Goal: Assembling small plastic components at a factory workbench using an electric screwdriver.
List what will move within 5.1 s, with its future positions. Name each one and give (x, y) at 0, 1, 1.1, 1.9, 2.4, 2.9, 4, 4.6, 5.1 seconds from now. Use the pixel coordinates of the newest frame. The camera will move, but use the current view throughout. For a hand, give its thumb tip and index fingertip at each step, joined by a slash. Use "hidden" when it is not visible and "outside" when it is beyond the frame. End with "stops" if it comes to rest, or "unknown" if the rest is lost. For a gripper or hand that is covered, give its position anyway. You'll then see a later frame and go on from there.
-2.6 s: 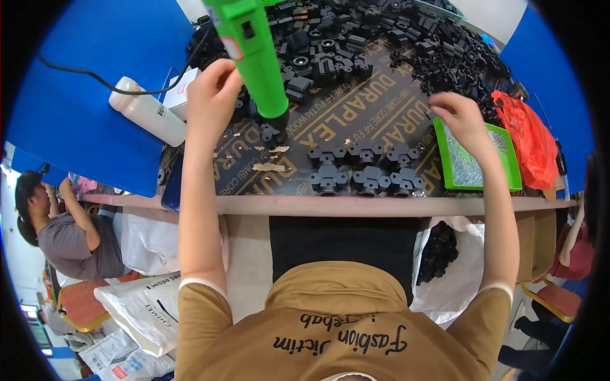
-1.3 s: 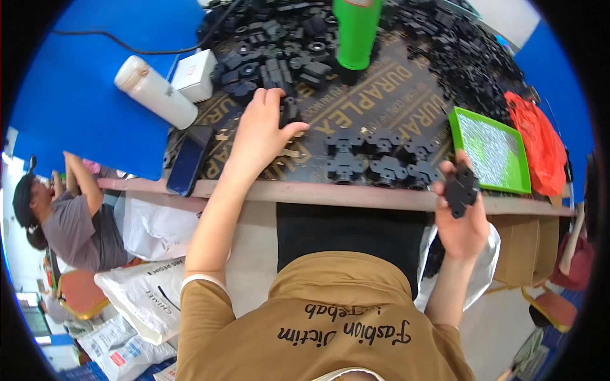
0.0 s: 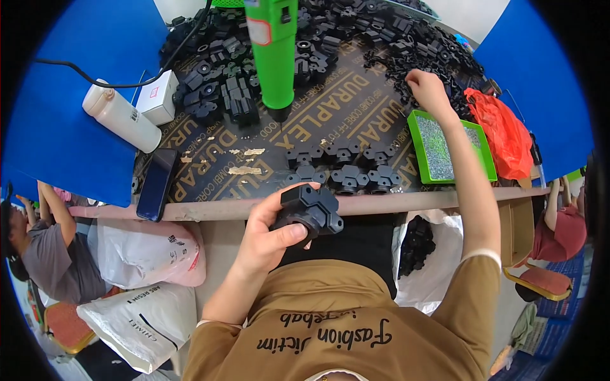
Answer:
black plastic housing: (310, 211) (322, 221) (322, 221) (301, 213) (251, 184) hidden (263, 185) stops
black plastic housing: hidden hidden hidden hidden hidden (268, 165) (322, 189) (317, 191) (307, 206)
black two-pronged plastic clip: hidden (361, 185) (359, 188) (323, 205) hidden hidden hidden hidden hidden
black two-pronged plastic clip: hidden hidden hidden hidden hidden hidden (382, 68) (411, 67) (334, 207)
left hand: (302, 232)/(310, 184) (303, 224)/(331, 204) (305, 225)/(332, 205) (292, 216)/(310, 198) (245, 191)/(244, 163) (271, 192)/(266, 147) (338, 219)/(329, 155) (340, 217)/(321, 158) (327, 227)/(308, 167)
right hand: (407, 82)/(408, 80) (380, 187)/(360, 163) (378, 190)/(359, 168) (346, 227)/(320, 200) (407, 194)/(409, 166) (414, 192)/(412, 171) (387, 69)/(382, 66) (417, 71)/(413, 67) (342, 232)/(344, 218)

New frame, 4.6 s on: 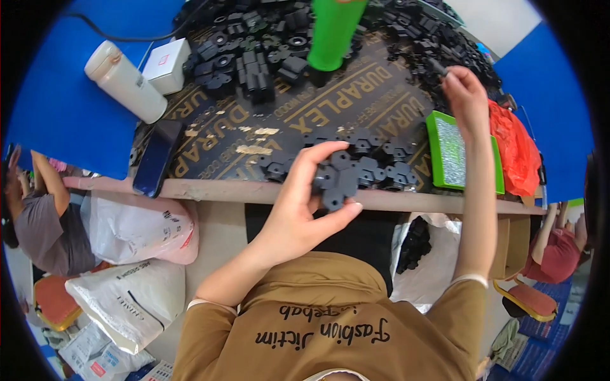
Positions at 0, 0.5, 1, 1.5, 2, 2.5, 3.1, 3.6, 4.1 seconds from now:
black plastic housing: (335, 181) (314, 195) (295, 205) (304, 157) (298, 158) (337, 179) (351, 197) stops
black two-pronged plastic clip: (439, 69) (349, 199) (340, 230) (353, 177) (350, 170) (390, 217) (425, 200) (424, 194) (394, 205)
left hand: (356, 211)/(344, 146) (343, 220)/(329, 154) (329, 232)/(310, 165) (332, 190)/(297, 124) (332, 173)/(289, 123) (352, 190)/(340, 139) (364, 228)/(363, 170) (358, 227)/(360, 168) (354, 231)/(354, 174)
right hand: (444, 74)/(441, 69) (354, 227)/(360, 213) (533, 174)/(538, 170) (544, 165)/(549, 160) (361, 199)/(359, 182) (397, 219)/(402, 192) (440, 206)/(430, 176) (446, 192)/(425, 165) (404, 199)/(386, 182)

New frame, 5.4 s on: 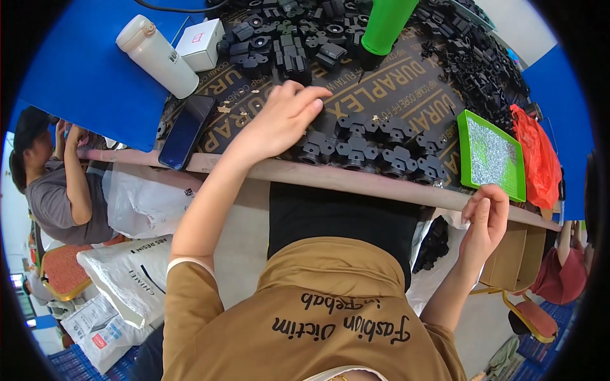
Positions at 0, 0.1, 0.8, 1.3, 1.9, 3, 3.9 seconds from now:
left hand: (316, 106)/(324, 94) (322, 113)/(332, 99) (326, 137)/(324, 106) (471, 170)/(469, 167) (486, 172)/(487, 167) (282, 171)/(269, 163) (289, 180)/(281, 171)
right hand: (484, 198)/(484, 186) (486, 198)/(485, 188) outside (493, 174)/(495, 168) (492, 170)/(492, 164) (367, 156)/(367, 146) (343, 160)/(334, 149)

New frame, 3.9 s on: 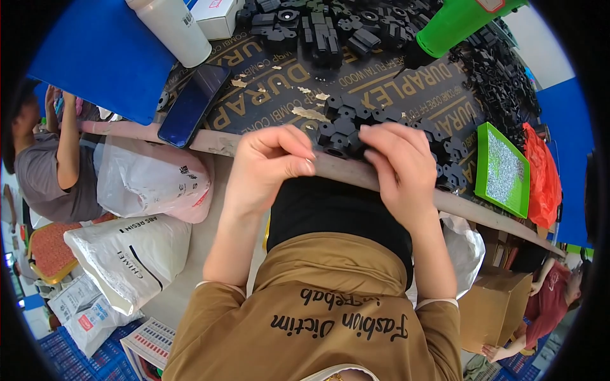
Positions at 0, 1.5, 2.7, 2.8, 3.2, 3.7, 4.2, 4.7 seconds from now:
left hand: (314, 172)/(306, 161) (313, 125)/(318, 120) (492, 184)/(493, 177) (492, 185)/(493, 179) (498, 185)/(498, 181) (319, 92)/(322, 88) (326, 97)/(328, 92) (327, 106)/(329, 99)
right hand: (371, 156)/(366, 144) (510, 218)/(514, 209) (497, 177)/(498, 171) (498, 176)/(500, 170) (499, 173)/(501, 167) (487, 164)/(494, 160) (391, 109)/(394, 100) (374, 109)/(373, 100)

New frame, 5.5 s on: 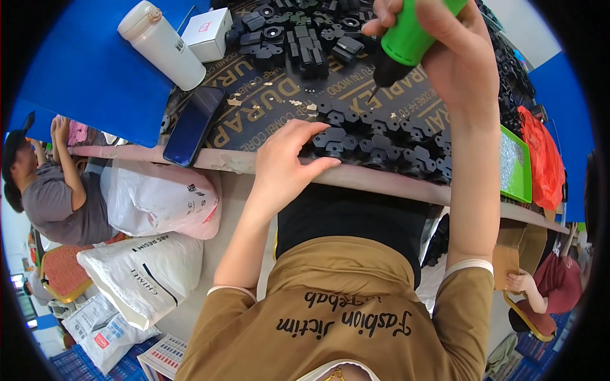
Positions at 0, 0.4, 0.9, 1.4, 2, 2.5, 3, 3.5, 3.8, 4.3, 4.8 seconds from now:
green electric screwdriver: (417, 30) (369, 41) (340, 43) (352, 46) (391, 47) (440, 60) (429, 58) (426, 59) (429, 59) (429, 49) (407, 31)
left hand: (335, 162)/(323, 129) (336, 164)/(323, 128) (339, 163)/(320, 140) (337, 163)/(320, 140) (338, 164)/(325, 130) (337, 162)/(326, 129) (338, 164)/(325, 131) (337, 163)/(324, 130) (335, 164)/(324, 130) (335, 164)/(324, 129) (304, 111)/(311, 88)
right hand: outside (316, 13)/(310, 5) (280, 53)/(282, 47) (290, 63)/(283, 56) outside (493, 116)/(413, 48) (433, 47)/(360, 51) (436, 56)/(360, 61) (465, 68)/(360, 62) (525, 49)/(364, 18) (525, 39)/outside

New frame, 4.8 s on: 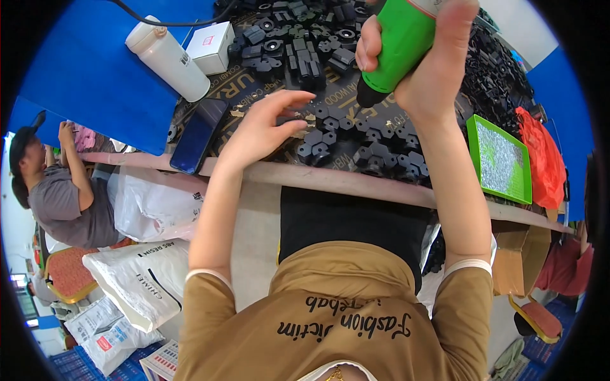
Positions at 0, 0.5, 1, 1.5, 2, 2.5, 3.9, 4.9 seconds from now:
green electric screwdriver: (404, 40) (400, 38) (391, 45) (391, 47) (362, 51) (331, 48) (495, 74) (505, 117)
black plastic housing: (333, 119) (339, 120) (336, 121) (336, 121) (337, 121) (340, 123) (337, 121) (285, 112)
left hand: (306, 120)/(312, 98) (333, 139)/(356, 111) (331, 139)/(346, 113) (332, 136)/(347, 110) (334, 140)/(349, 110) (330, 141)/(342, 113) (316, 133)/(342, 97) (377, 178)/(369, 141)
right hand: (510, 39)/outside (498, 53)/(395, 5) (482, 81)/(393, 39) (451, 21)/(353, 35) (431, 29)/(345, 16) outside/(306, 10) (560, 99)/(464, 31) (553, 171)/(461, 90)

